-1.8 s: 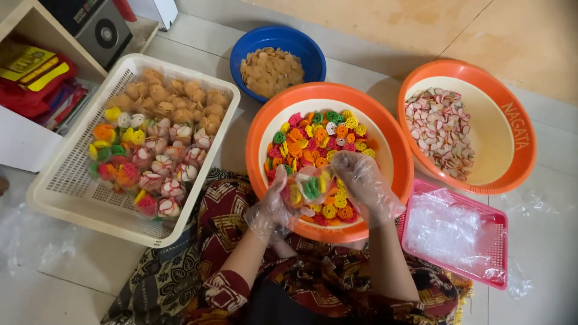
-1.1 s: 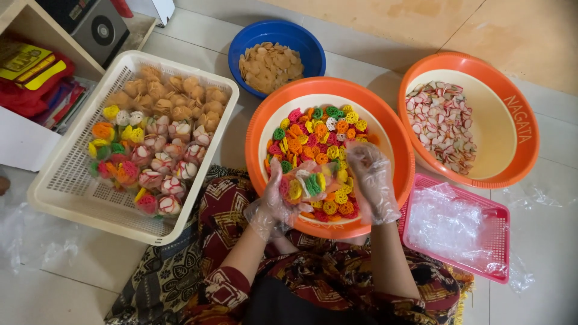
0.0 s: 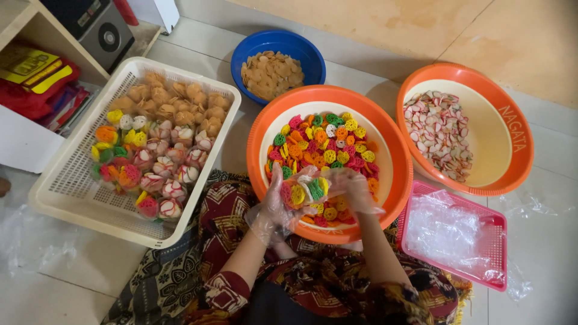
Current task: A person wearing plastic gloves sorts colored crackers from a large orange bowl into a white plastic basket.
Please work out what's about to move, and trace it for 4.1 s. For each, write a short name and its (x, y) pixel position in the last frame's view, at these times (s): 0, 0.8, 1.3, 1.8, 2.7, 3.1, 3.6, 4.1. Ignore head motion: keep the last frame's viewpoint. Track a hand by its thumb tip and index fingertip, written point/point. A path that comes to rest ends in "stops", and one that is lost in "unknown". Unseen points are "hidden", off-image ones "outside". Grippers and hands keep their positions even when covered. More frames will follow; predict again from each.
clear plastic bag of colored crackers: (305, 190) (308, 188) (303, 190) (306, 186) (307, 176) (301, 174) (302, 184) (301, 188)
left hand: (272, 162)/(313, 162) (298, 174)/(318, 165) (275, 163)/(312, 159) (276, 161)/(318, 165) (295, 184)/(310, 175) (285, 161)/(319, 173) (294, 176)/(309, 175) (278, 164)/(308, 166)
right hand: (339, 178)/(337, 174) (327, 169)/(335, 176) (320, 179)/(315, 173) (325, 167)/(323, 177) (325, 167)/(319, 175) stops

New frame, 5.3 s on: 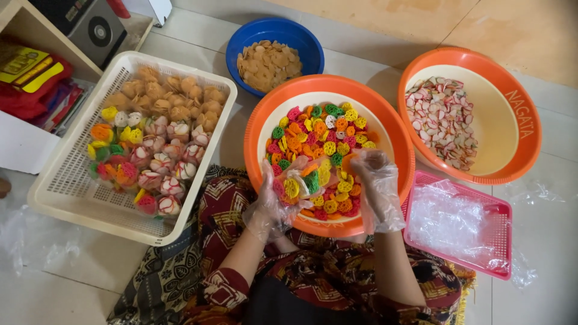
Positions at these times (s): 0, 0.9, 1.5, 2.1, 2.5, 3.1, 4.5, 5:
clear plastic bag of colored crackers: (303, 181) (295, 188) (295, 176) (299, 169) (296, 184) (295, 186) (299, 183) (303, 181)
left hand: (261, 161)/(303, 156) (274, 163)/(303, 163) (302, 189)/(308, 177) (266, 158)/(311, 170) (278, 167)/(302, 163) (264, 165)/(289, 165) (273, 161)/(303, 166) (270, 158)/(300, 157)
right hand: (343, 158)/(357, 163) (309, 187)/(306, 175) (310, 181)/(298, 181) (316, 170)/(312, 174) (317, 175)/(314, 178) (306, 176)/(303, 179) (314, 163)/(312, 163) (322, 184)/(317, 172)

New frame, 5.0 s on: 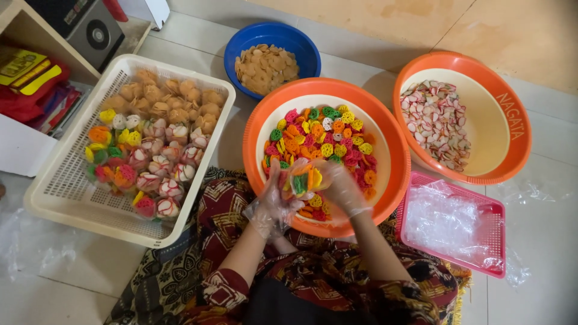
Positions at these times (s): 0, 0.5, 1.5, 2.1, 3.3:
left hand: (271, 158)/(301, 157) (273, 159)/(305, 156) (277, 154)/(306, 169) (275, 162)/(303, 156) (276, 157)/(303, 155)
right hand: (322, 184)/(317, 172) (335, 159)/(340, 159) (319, 172)/(317, 175) (320, 179)/(314, 183) (318, 195)/(313, 192)

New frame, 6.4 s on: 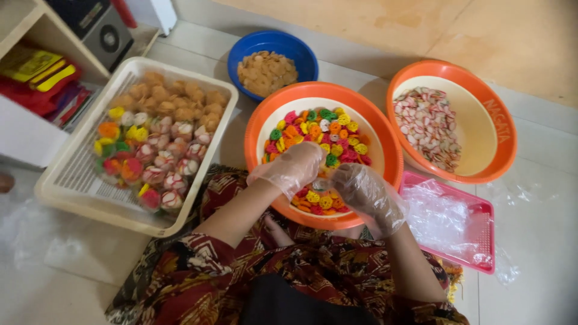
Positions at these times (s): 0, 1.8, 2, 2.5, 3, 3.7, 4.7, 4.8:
clear plastic bag of colored crackers: (320, 181) (156, 193) (149, 190) (145, 188) (147, 187) (137, 191) (135, 186) (135, 186)
left hand: (296, 162)/(285, 155) (106, 181)/(109, 177) (116, 174)/(118, 175) (70, 160)/(103, 165) (93, 177)/(117, 174) (90, 158)/(91, 159) (422, 240)/(428, 231) (421, 234)/(421, 234)
right hand: (331, 185)/(335, 187) (129, 192)/(134, 170) (124, 190)/(137, 182) (124, 186)/(133, 184) (124, 188)/(137, 190) (164, 156)/(158, 156) (446, 227)/(453, 222) (444, 225)/(466, 219)

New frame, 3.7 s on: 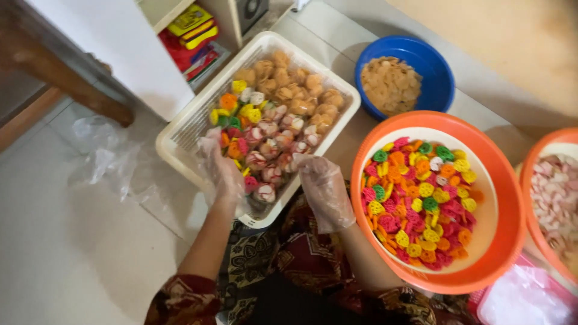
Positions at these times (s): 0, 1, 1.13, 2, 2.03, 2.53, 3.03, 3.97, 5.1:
empty clear plastic bag: hidden outside (563, 321) outside outside (474, 239) (454, 237) (434, 226) (468, 250)
left hand: (217, 137)/(214, 134) outside outside (538, 273)/(531, 271) (539, 267)/(533, 265) (421, 214)/(423, 201) (427, 216)/(423, 209) (413, 219)/(404, 197) (477, 250)/(484, 242)
right hand: (299, 168)/(294, 166) outside (553, 324)/outside outside outside (533, 269)/(535, 266) (478, 265)/(471, 258) (493, 287)/(472, 254) (493, 283)/(474, 265)

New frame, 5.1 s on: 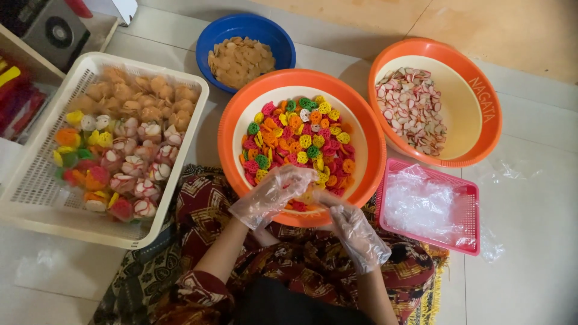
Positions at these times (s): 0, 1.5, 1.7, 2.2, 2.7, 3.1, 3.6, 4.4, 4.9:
empty clear plastic bag: (305, 188) (306, 183) (307, 185) (304, 188) (299, 194) (307, 189) (284, 184) (270, 175) (265, 176)
left hand: (308, 185)/(316, 176) (299, 186)/(293, 178) (283, 178)/(279, 173) (299, 179)/(297, 164) (282, 170)/(283, 162) (292, 182)/(277, 146) (276, 165)/(281, 158) (240, 153)/(254, 152) (235, 151)/(249, 152)
right hand: (328, 207)/(318, 198) (338, 202)/(327, 192) (337, 199)/(325, 210) (329, 203)/(318, 213) (331, 202)/(316, 215) (335, 194)/(323, 191) (285, 218)/(284, 202) (315, 186)/(319, 181) (310, 183)/(319, 188)

